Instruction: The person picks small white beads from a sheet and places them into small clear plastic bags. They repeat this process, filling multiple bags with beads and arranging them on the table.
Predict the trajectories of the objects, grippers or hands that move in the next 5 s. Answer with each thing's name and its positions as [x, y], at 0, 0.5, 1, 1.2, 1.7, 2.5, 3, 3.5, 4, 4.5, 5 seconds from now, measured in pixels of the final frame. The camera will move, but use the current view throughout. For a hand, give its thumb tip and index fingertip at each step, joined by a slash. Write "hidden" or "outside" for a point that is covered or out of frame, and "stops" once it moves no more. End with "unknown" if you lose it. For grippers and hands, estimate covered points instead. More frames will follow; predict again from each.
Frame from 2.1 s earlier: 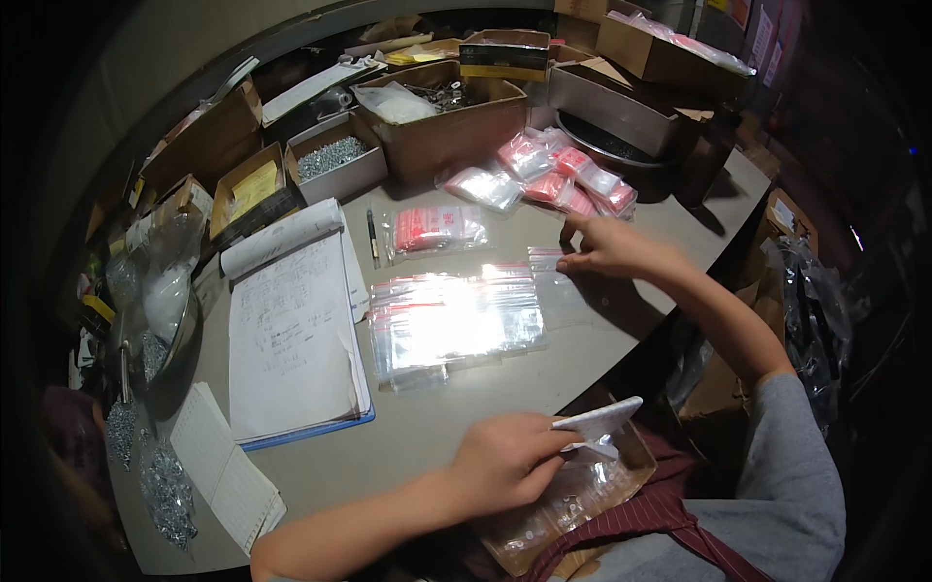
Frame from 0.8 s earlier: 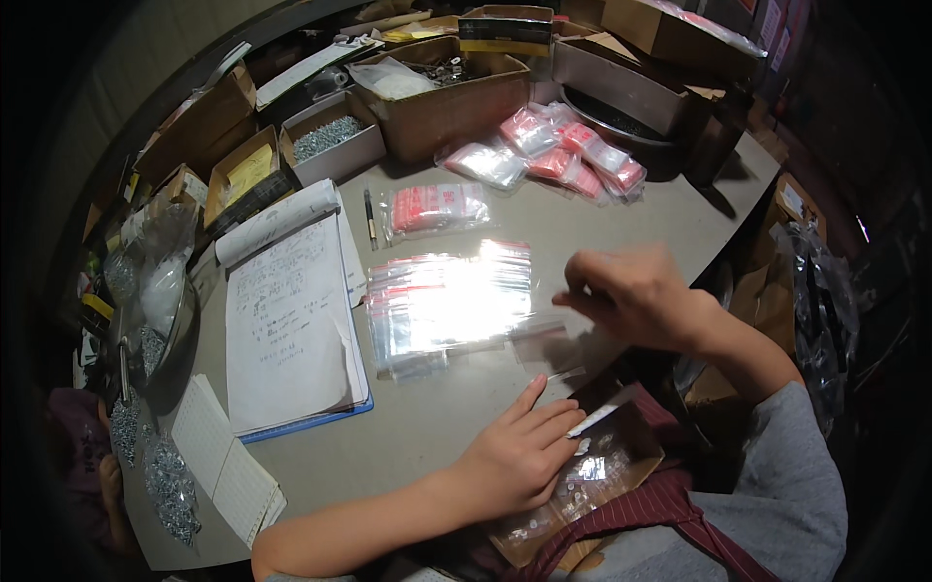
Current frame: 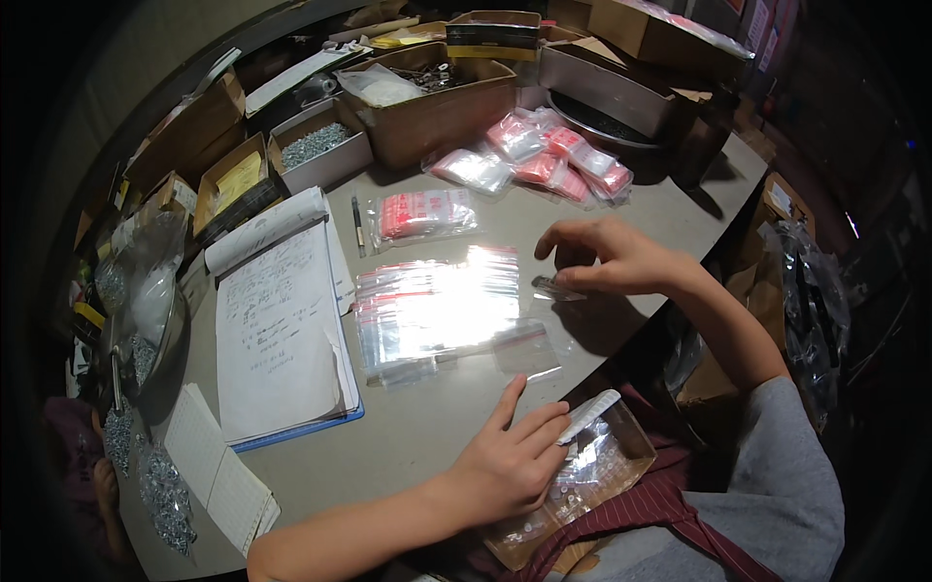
white sheets of small round stickers: [587, 418] [585, 423] [587, 418] [585, 421] [579, 429] [585, 420] [550, 414] [543, 408] [583, 422] [565, 425] [557, 432]
small clear zip bag: [556, 291] [534, 304] [548, 300] [561, 296] [614, 283] stops
small clear zip bag: hidden hidden hidden hidden [561, 270] [561, 296] [566, 278] stops
left hand: [550, 457]/[553, 449] [552, 458]/[551, 450] [551, 460]/[551, 450] [549, 461]/[549, 451] [545, 464]/[557, 444] [549, 461]/[567, 439] [551, 444]/[561, 422] [539, 450]/[555, 438] [553, 450]/[569, 431] [558, 428]/[555, 431] [554, 427]/[542, 434]
right hand: [563, 280]/[548, 257] [556, 299]/[545, 283] [561, 289]/[578, 268] [533, 295]/[552, 278] [500, 353]/[495, 310] [583, 300]/[575, 256] [587, 438]/[580, 413] [575, 428]/[562, 418] [534, 356]/[540, 339] [588, 426]/[579, 395] [580, 413]/[576, 389]

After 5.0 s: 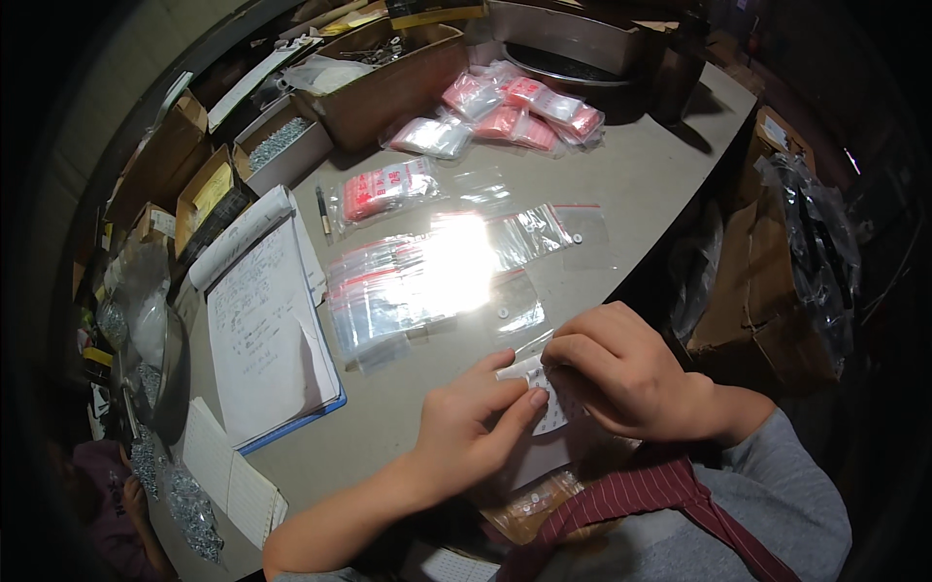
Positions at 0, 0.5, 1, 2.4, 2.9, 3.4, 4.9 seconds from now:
white sheets of small round stickers: [542, 400] [573, 397] [576, 394] [600, 433] [600, 437] [573, 425] [586, 414]
small clear zip bag: [514, 301] [514, 301] [526, 323] hidden hidden hidden hidden
small clear zip bag: [537, 231] [537, 231] [537, 231] [523, 306] [535, 301] [555, 340] [555, 340]
left hand: [538, 395]/[527, 403] [544, 404]/[541, 398] [541, 410]/[545, 399] [554, 458]/[569, 446] [557, 460]/[570, 448] [545, 417]/[542, 410] [551, 413]/[548, 412]
right hand: [566, 377]/[556, 353] [539, 318]/[539, 303] [537, 313]/[540, 300] [543, 284]/[531, 265] [552, 287]/[548, 257] [590, 400]/[572, 379] [607, 237]/[611, 226]

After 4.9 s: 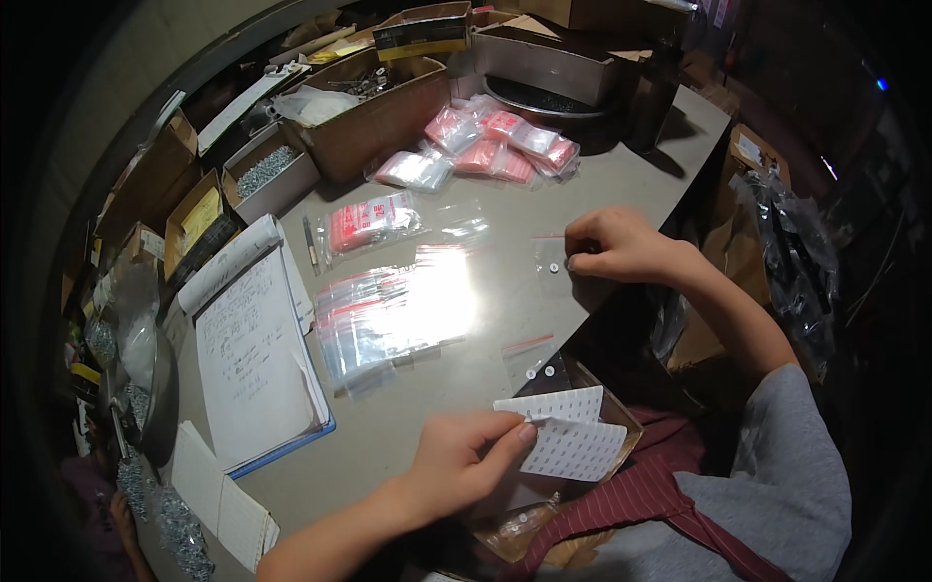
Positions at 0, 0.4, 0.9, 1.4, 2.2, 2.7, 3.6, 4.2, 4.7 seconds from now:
white sheets of small round stickers: [565, 434] [583, 485] [578, 480] [526, 406] [526, 432] [521, 438] [535, 405] [536, 408] [543, 421]
small clear zip bag: [555, 266] [574, 343] [531, 369] hidden hidden hidden hidden hidden hidden
left hand: [531, 434]/[528, 433] [546, 501]/[555, 492] [536, 495]/[549, 483] [487, 402]/[487, 398] [487, 400]/[485, 397] [487, 403]/[485, 398] [471, 428]/[498, 404] [479, 428]/[506, 399] [476, 429]/[508, 399]
right hand: [578, 264]/[582, 254] [577, 323]/[590, 287] [549, 377]/[534, 365] [580, 385]/[564, 354] [556, 379]/[551, 365] [548, 390]/[544, 380] [575, 361]/[555, 322] [566, 359]/[545, 329] [568, 375]/[547, 355]

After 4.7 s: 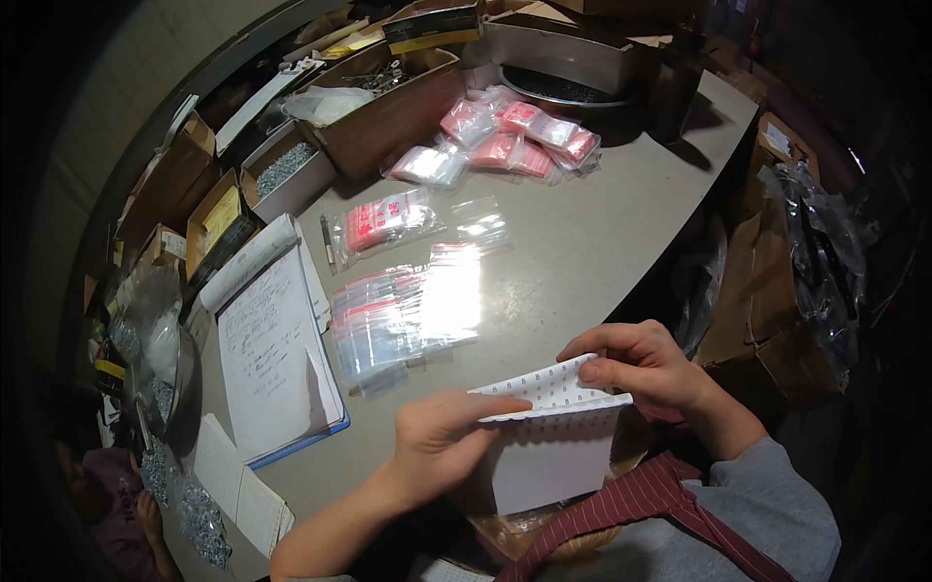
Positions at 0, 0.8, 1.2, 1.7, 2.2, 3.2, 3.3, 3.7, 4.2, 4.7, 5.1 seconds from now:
white sheets of small round stickers: [555, 425] [548, 437] [547, 434] [529, 438] [529, 442] [536, 419] [539, 422] stops
small clear zip bag: hidden hidden hidden hidden hidden [482, 250] [522, 262] [522, 262] [522, 262] [532, 255] hidden
left hand: [488, 429]/[520, 402] [492, 426]/[519, 402] [503, 424]/[517, 403] [493, 398]/[495, 389] [497, 396]/[494, 392] [518, 406]/[518, 390] [516, 410]/[520, 390] [515, 420]/[523, 400] stops
right hand: [583, 379]/[564, 357] [567, 396]/[563, 389] [564, 391]/[563, 384] [597, 346]/[591, 328] [585, 377]/[568, 354] [496, 249]/[463, 207] [514, 259]/[478, 214] [548, 241]/[504, 198] [552, 262]/[500, 232] [530, 238]/[509, 199] [471, 284]/[479, 273]

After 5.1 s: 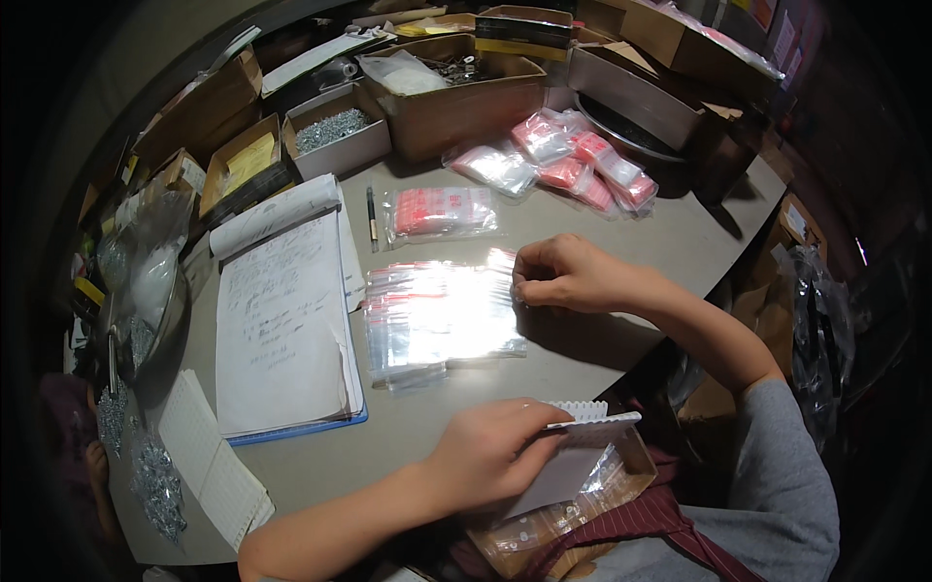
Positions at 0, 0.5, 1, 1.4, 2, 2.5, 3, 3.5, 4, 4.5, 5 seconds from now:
white sheets of small round stickers: [577, 451] [577, 450] [578, 449] [576, 449] [563, 446] [565, 430] [559, 433] [556, 450] [568, 443] [570, 440] [579, 429]
fanned bunch of clear zip bags: [505, 284] [531, 305] [572, 301] stops
left hand: [553, 438]/[565, 420] [553, 441]/[564, 421] [550, 444]/[563, 424] [556, 435]/[563, 414] [541, 418]/[544, 401] [526, 446]/[564, 420] [530, 436]/[557, 413] [531, 424]/[539, 407] [536, 430]/[551, 411] [543, 434]/[557, 415] [540, 444]/[566, 421]
right hand: [521, 298]/[524, 288] [540, 311]/[558, 282] [558, 287]/[565, 274] [528, 334]/[528, 309] [607, 419]/[588, 374] [603, 399]/[595, 378] [607, 406]/[590, 383] [625, 394]/[613, 381] [609, 272]/[615, 259] [574, 310]/[566, 289] [550, 314]/[548, 297]

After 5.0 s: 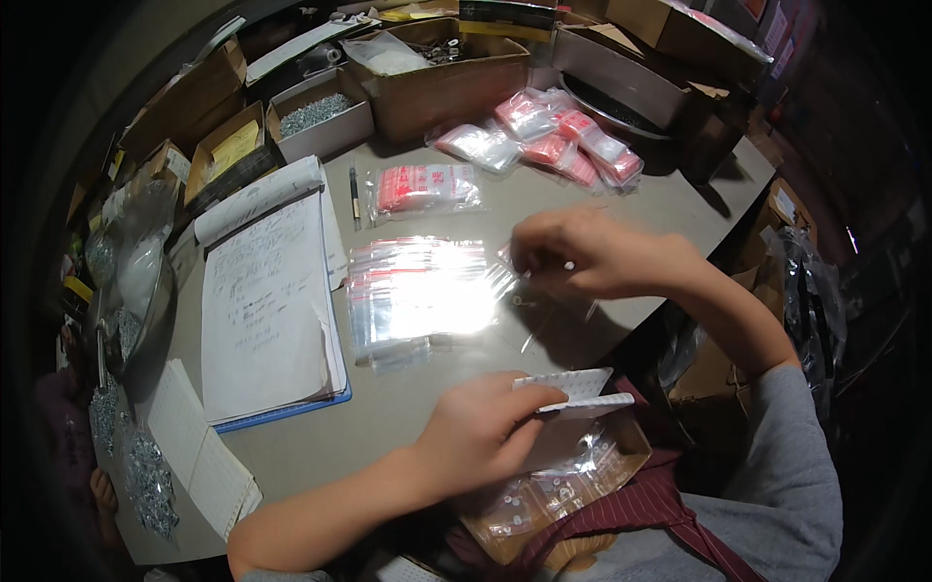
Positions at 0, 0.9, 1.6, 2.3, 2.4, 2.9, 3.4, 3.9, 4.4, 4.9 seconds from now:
white sheets of small round stickers: [571, 403] [588, 416] [593, 436] [580, 459] [581, 459] [579, 455] [581, 452] [578, 451] [588, 467] [595, 450]
fanned bunch of clear zip bags: [536, 276] [536, 276] [536, 276] [536, 276] [536, 276] [536, 276] [536, 276] [536, 276] [536, 276] [554, 267]
small clear zip bag: [510, 320] [504, 305] [518, 330] [547, 386] [548, 387] [543, 387] [545, 388] [537, 379] [572, 442] hidden
left hand: [531, 419]/[557, 394] [547, 440]/[576, 419] [546, 460]/[573, 441] [536, 485]/[547, 469] [534, 485]/[553, 467] [529, 475]/[549, 460] [529, 474]/[547, 460] [528, 475]/[543, 459] [533, 483]/[556, 471] [533, 471]/[562, 452]
right hand: [539, 286]/[536, 270] [546, 320]/[529, 301] [575, 366]/[554, 341] [580, 387]/[564, 370] [579, 391]/[567, 372] [581, 402]/[574, 385] [583, 400]/[571, 381] [588, 401]/[575, 377] [616, 355]/[594, 324] [566, 280]/[579, 266]

